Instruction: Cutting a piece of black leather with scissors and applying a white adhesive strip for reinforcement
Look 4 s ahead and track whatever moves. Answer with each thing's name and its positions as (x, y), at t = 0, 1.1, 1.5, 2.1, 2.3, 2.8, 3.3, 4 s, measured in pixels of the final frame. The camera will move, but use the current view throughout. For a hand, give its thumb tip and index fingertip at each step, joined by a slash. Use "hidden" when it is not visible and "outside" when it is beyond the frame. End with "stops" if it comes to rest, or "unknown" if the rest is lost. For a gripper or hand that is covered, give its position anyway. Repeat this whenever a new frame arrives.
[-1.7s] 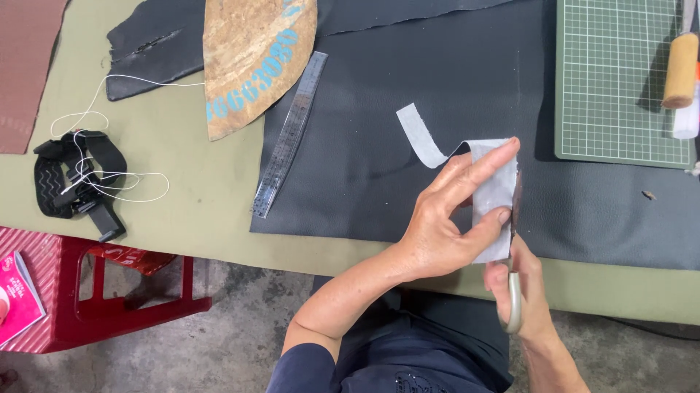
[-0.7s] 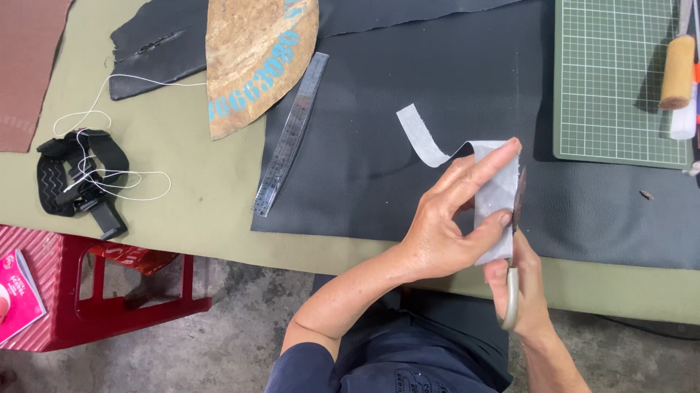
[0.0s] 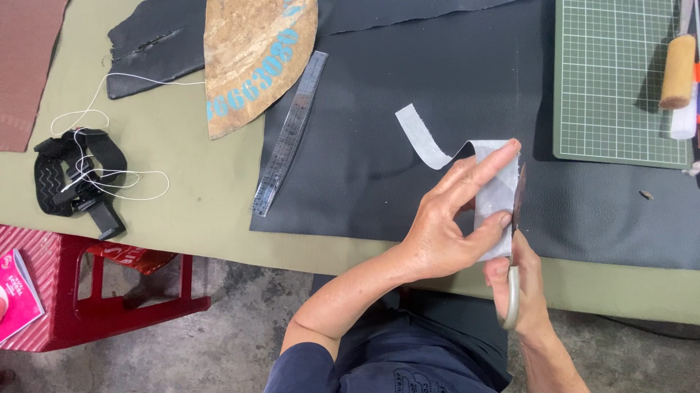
left hand: (500, 216)/(512, 149) (496, 207)/(495, 144) (498, 209)/(498, 146) (500, 211)/(499, 148) (502, 204)/(498, 140) (497, 201)/(504, 130) (495, 203)/(502, 134) (498, 208)/(505, 141)
right hand: (497, 260)/(484, 255) (497, 265)/(489, 273) (499, 266)/(489, 267) (502, 262)/(493, 271) (498, 261)/(493, 273) (498, 267)/(482, 255) (494, 260)/(488, 263) (497, 262)/(488, 259)

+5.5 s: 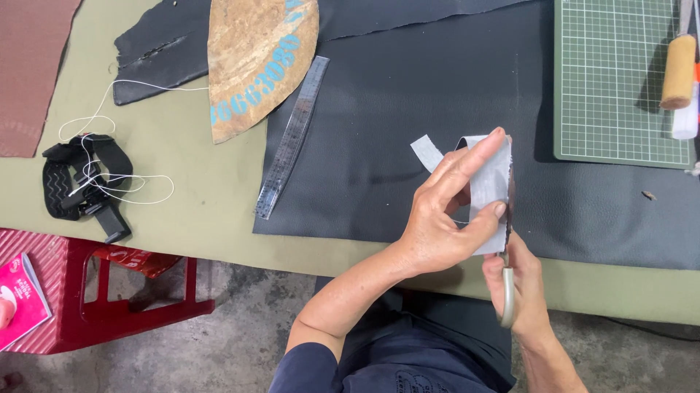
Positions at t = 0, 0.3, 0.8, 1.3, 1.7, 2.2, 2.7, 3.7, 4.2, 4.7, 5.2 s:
black leather strip with white backing: (489, 179) (465, 164) (417, 142) (414, 146) (414, 146) (453, 170) (448, 154) (461, 166) (476, 151) (481, 142) (471, 149)
scissors with pale handles: (509, 247) (506, 236) (555, 231) (551, 217) (529, 203) (521, 213) stops
left hand: (496, 206)/(497, 139) (467, 190)/(467, 127) (472, 230)/(496, 209) (388, 295)/(411, 296) (381, 226)/(387, 204) (437, 158)/(448, 162) (336, 119)/(350, 115) (303, 153)/(312, 141) (316, 152)/(322, 139) (306, 140)/(306, 125) (292, 162)/(311, 157)
right hand: (492, 258)/(486, 257) (512, 269)/(481, 259) (528, 251)/(511, 234) (526, 234)/(538, 224) (520, 223)/(544, 212) (477, 203)/(502, 160) (549, 179)/(542, 174) (621, 166)/(627, 168) (634, 146)/(629, 145) (651, 125)/(651, 135) (641, 125)/(642, 129)

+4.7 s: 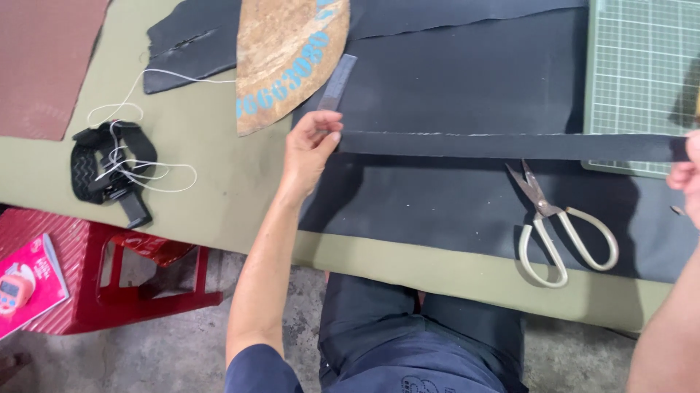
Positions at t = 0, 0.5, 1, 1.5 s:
left hand: (336, 134)/(337, 119) (321, 156)/(340, 152) (330, 154)/(347, 143) (331, 162)/(339, 142)
right hand: (688, 139)/(687, 148) (683, 136)/(683, 141) (696, 143)/outside (661, 173)/(672, 157)

